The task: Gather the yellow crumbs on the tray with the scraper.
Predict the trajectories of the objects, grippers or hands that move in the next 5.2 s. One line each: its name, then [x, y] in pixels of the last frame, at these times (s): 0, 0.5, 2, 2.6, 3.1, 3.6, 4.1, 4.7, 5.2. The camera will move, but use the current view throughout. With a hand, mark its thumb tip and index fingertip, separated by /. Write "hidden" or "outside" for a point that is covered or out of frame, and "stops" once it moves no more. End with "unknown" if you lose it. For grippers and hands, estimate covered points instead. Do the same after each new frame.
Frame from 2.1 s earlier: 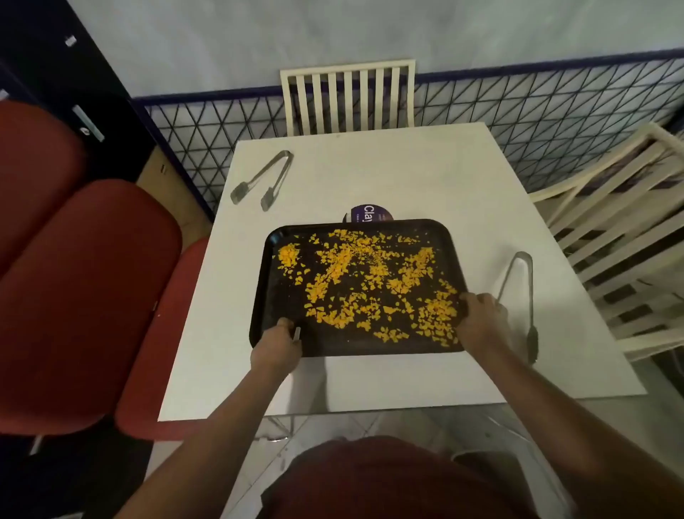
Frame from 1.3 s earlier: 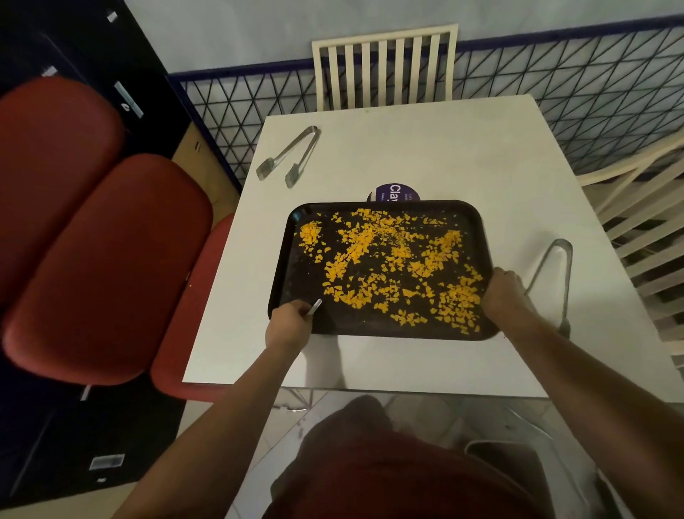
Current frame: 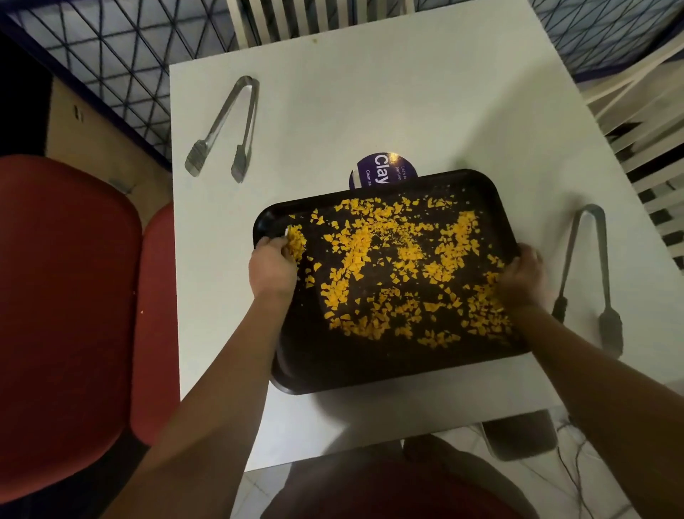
small white scraper: [286, 232] [276, 219] [320, 266] [365, 309] [377, 330] [390, 308] [401, 292] [368, 296] [368, 310]
left hand: [284, 250]/[286, 240] [266, 242]/[268, 218] [330, 285]/[322, 276] [361, 328]/[354, 319] [373, 345]/[367, 334] [387, 322]/[378, 321] [399, 311]/[395, 308] [373, 312]/[366, 311] [366, 328]/[358, 329]
right hand: [515, 256]/[519, 244] [518, 257]/[520, 244] [508, 227]/[505, 222] stops

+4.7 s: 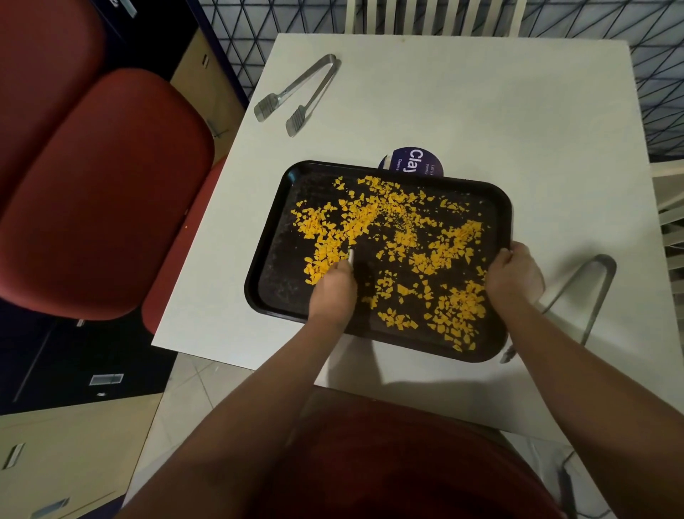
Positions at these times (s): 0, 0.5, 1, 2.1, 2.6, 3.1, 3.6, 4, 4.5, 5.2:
small white scraper: [351, 258] [346, 271] [343, 266] [314, 246] [319, 258] [334, 261] [324, 245] [332, 253] [325, 267] [328, 273]
left hand: [348, 272]/[345, 272] [338, 284]/[333, 284] [336, 279]/[332, 276] [293, 252]/[299, 246] [290, 263]/[301, 257] [309, 257]/[330, 250] [304, 241]/[320, 235] [310, 250]/[328, 244] [312, 255]/[330, 253] [308, 264]/[328, 259]
right hand: [507, 249]/[509, 248] [511, 248]/[512, 249] [508, 247]/[510, 248] [499, 293]/[506, 273] [501, 302]/[511, 278] [506, 298]/[513, 280] [501, 304]/[511, 282] [506, 312]/[514, 286] [503, 309]/[512, 284] [500, 311]/[510, 286]

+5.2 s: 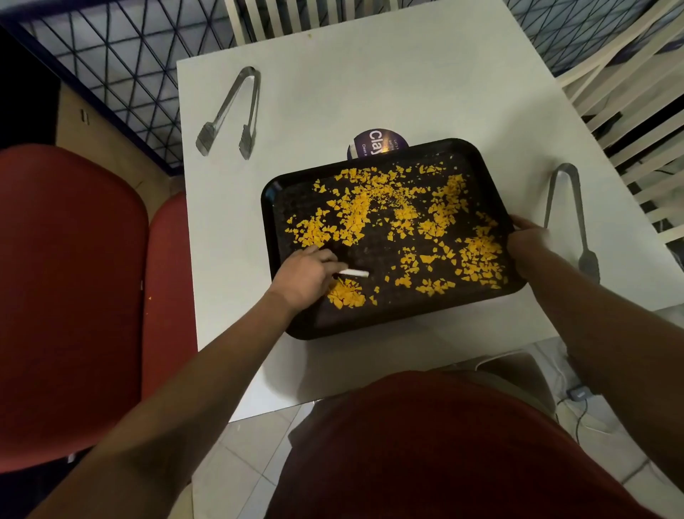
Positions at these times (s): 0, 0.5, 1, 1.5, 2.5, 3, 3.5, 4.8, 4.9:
small white scraper: [354, 273] [374, 300] [386, 310] [380, 302] [370, 293] [349, 284] [331, 268] [319, 263] [324, 271]
left hand: [333, 272]/[347, 261] [363, 314]/[373, 301] [383, 329]/[384, 318] [378, 317]/[377, 309] [368, 310]/[364, 304] [348, 308]/[345, 296] [314, 286]/[312, 268] [300, 265]/[309, 255] [305, 274]/[315, 267]
right hand: [511, 241]/[507, 218] [513, 241]/[504, 218] [507, 236]/[499, 226] [514, 235]/[504, 225] [509, 235]/[501, 224] [506, 236]/[503, 223] [503, 236]/[495, 226] [398, 289]/[392, 274] [385, 313]/[383, 299]

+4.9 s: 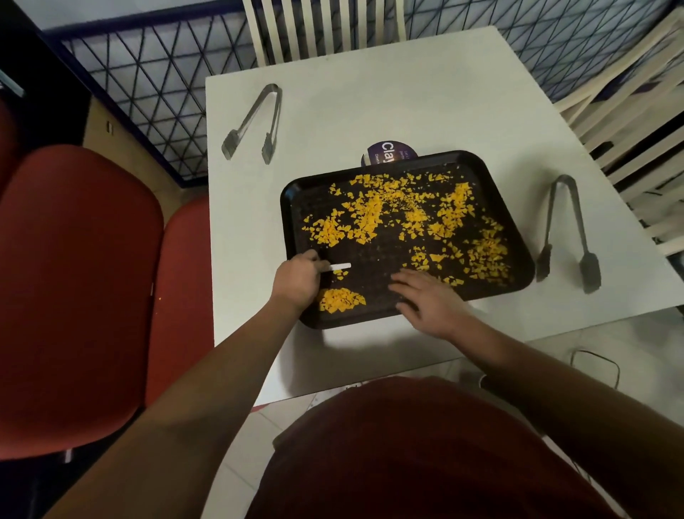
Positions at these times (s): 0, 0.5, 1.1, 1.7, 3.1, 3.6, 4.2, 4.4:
small white scraper: [339, 266] [322, 256] [347, 272] [352, 288] [374, 286] [348, 298] [357, 284] [344, 261]
left hand: [320, 267]/[330, 263] [304, 258]/[313, 249] [328, 267]/[340, 262] [332, 282]/[345, 276] [358, 272]/[374, 271] [333, 279]/[348, 281] [340, 274]/[355, 270] [322, 253]/[333, 244]
right hand: [398, 305]/[394, 295] [387, 311]/[378, 289] [392, 302]/[389, 284] [455, 299]/[461, 306] [467, 300]/[460, 297] [472, 297]/[467, 296] [473, 295]/[471, 299] [473, 293]/[477, 295]

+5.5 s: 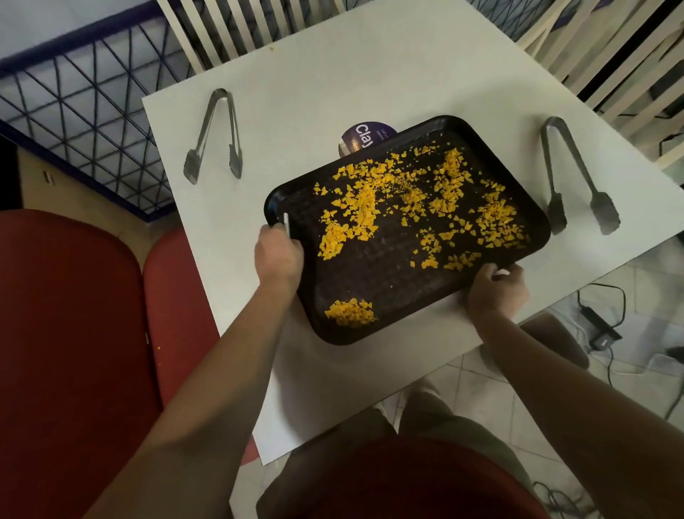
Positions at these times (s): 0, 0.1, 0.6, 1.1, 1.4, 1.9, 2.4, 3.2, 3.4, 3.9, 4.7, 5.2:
small white scraper: [286, 224] [277, 218] [301, 217] [295, 215] [291, 214] [282, 214] [279, 220] [278, 215] [286, 202] [279, 211] [316, 203] [318, 206]
left hand: [289, 238]/[282, 234] [282, 234]/[275, 229] [305, 232]/[298, 226] [284, 230]/[278, 218] [299, 230]/[290, 223] [296, 226]/[287, 221] [287, 233]/[279, 234] [283, 226]/[275, 225] [295, 216]/[289, 213] [285, 225]/[279, 220] [307, 217]/[310, 210] [306, 212]/[311, 208]

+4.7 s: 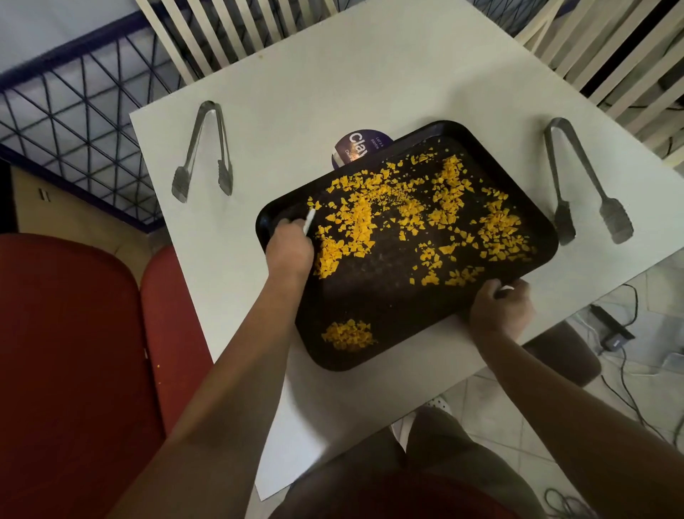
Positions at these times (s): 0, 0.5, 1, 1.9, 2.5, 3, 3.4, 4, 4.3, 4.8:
small white scraper: [309, 219] [312, 222] [314, 227] [304, 239] [323, 259] [348, 294] [328, 268] [357, 292] [376, 291] [385, 294]
left hand: [300, 235]/[304, 226] [299, 229]/[305, 224] [297, 231]/[304, 224] [291, 247]/[296, 238] [303, 267]/[311, 260] [323, 295]/[332, 292] [310, 273]/[317, 267] [333, 293]/[348, 284] [356, 283]/[371, 274] [364, 289]/[380, 276]

